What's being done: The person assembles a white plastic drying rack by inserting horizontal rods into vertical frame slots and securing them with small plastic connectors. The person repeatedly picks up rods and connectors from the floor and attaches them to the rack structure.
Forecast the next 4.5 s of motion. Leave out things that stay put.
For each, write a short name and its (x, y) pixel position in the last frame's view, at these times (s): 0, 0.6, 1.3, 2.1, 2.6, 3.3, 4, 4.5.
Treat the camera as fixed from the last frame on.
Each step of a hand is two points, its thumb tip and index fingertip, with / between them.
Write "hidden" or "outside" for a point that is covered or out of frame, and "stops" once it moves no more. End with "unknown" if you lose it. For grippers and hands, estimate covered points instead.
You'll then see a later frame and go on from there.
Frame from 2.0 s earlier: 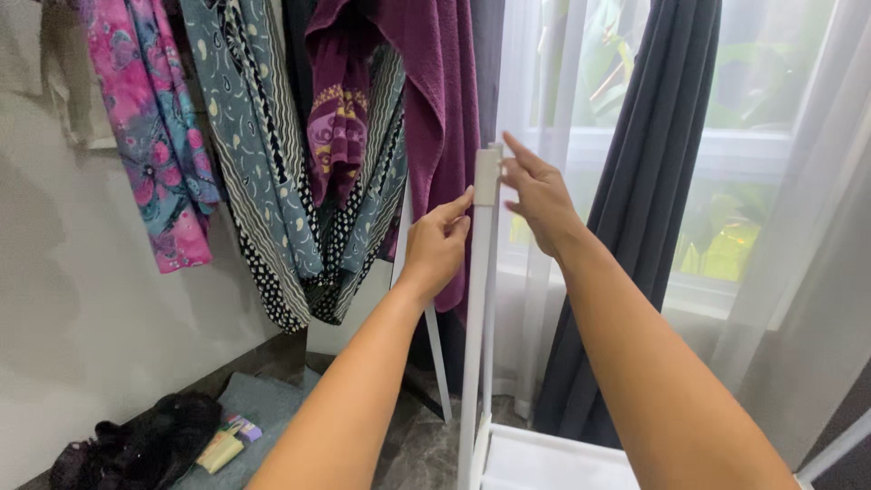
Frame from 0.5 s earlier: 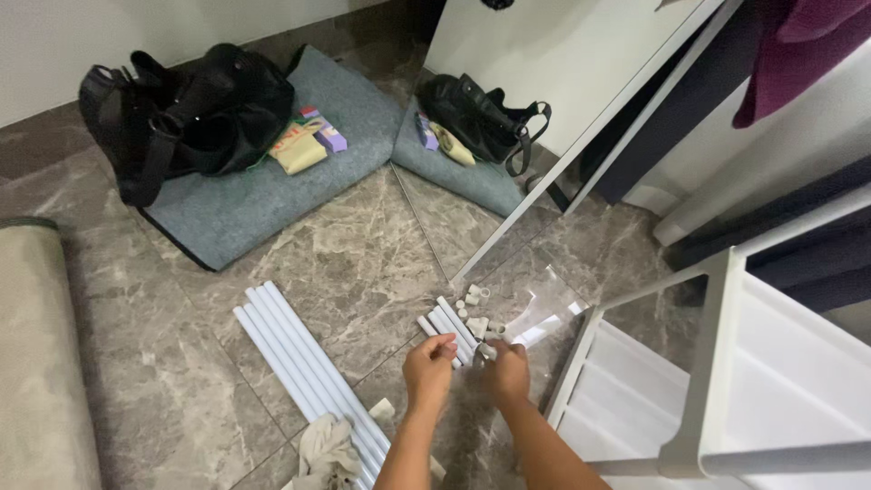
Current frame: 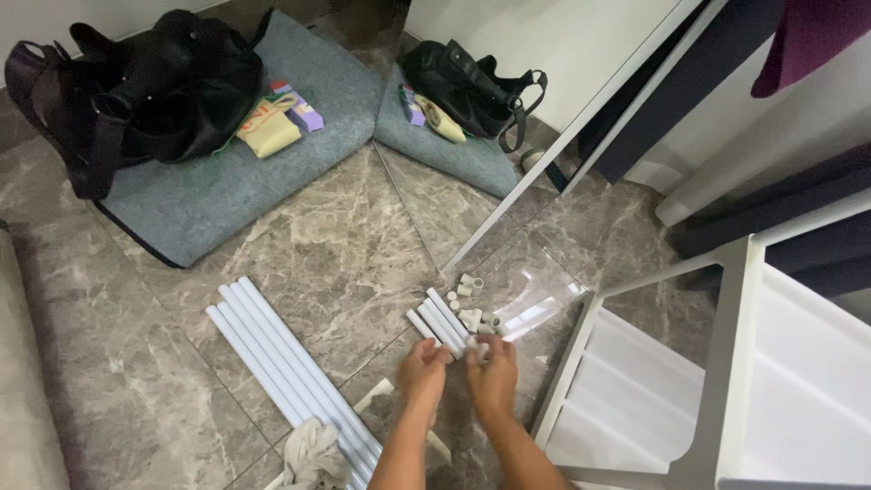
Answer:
white plastic T-connector: (470, 346) (422, 337) (420, 335) outside hidden hidden hidden hidden
left hand: (445, 346)/(438, 339) (428, 336)/(429, 333) (425, 335)/(427, 334) (829, 438)/(833, 372) unknown
right hand: (470, 351)/(479, 339) (471, 328)/(472, 309) (464, 315)/(468, 299) unknown

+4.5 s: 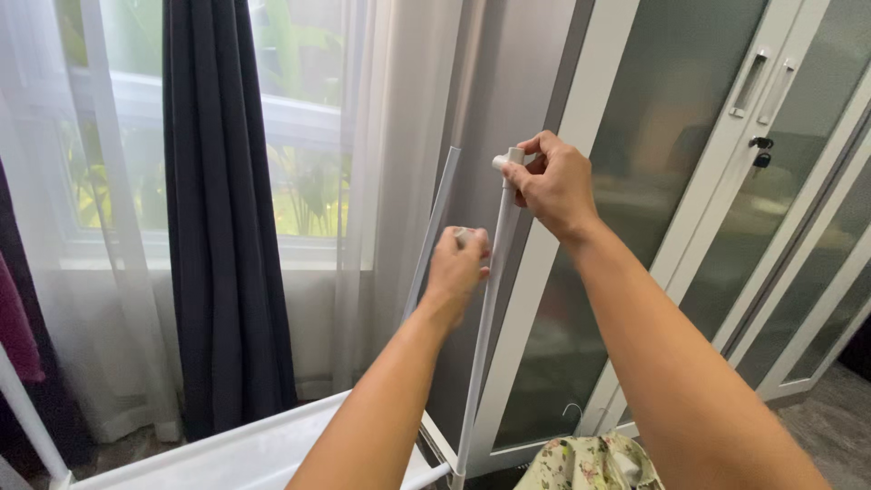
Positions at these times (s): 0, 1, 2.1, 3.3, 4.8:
white plastic T-connector: (464, 238) (399, 213) (461, 126) (438, 147) hidden
white plastic T-connector: (510, 162) (482, 165) (482, 165) (482, 165) hidden
left hand: (483, 235)/(481, 242) (413, 229)/(376, 184) (415, 221)/(405, 193) (369, 237)/(368, 215) outside
right hand: (502, 166)/(516, 160) (404, 201)/(404, 197) (456, 132)/(461, 124) (400, 190)/(431, 175) outside

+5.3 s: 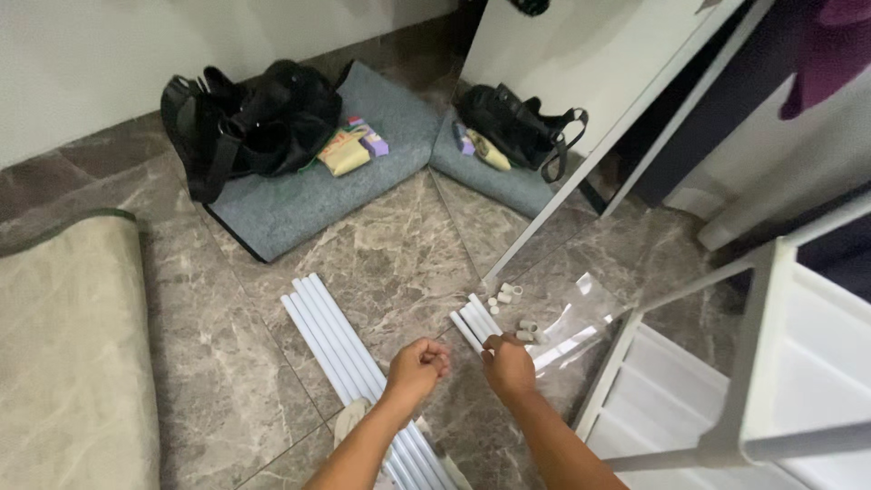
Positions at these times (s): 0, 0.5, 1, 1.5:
pair of short white rods: (467, 328) (467, 328) (467, 334) (456, 346)
right hand: (484, 352)/(486, 346) (483, 354)/(484, 345) (479, 363)/(483, 345) (461, 372)/(474, 354)

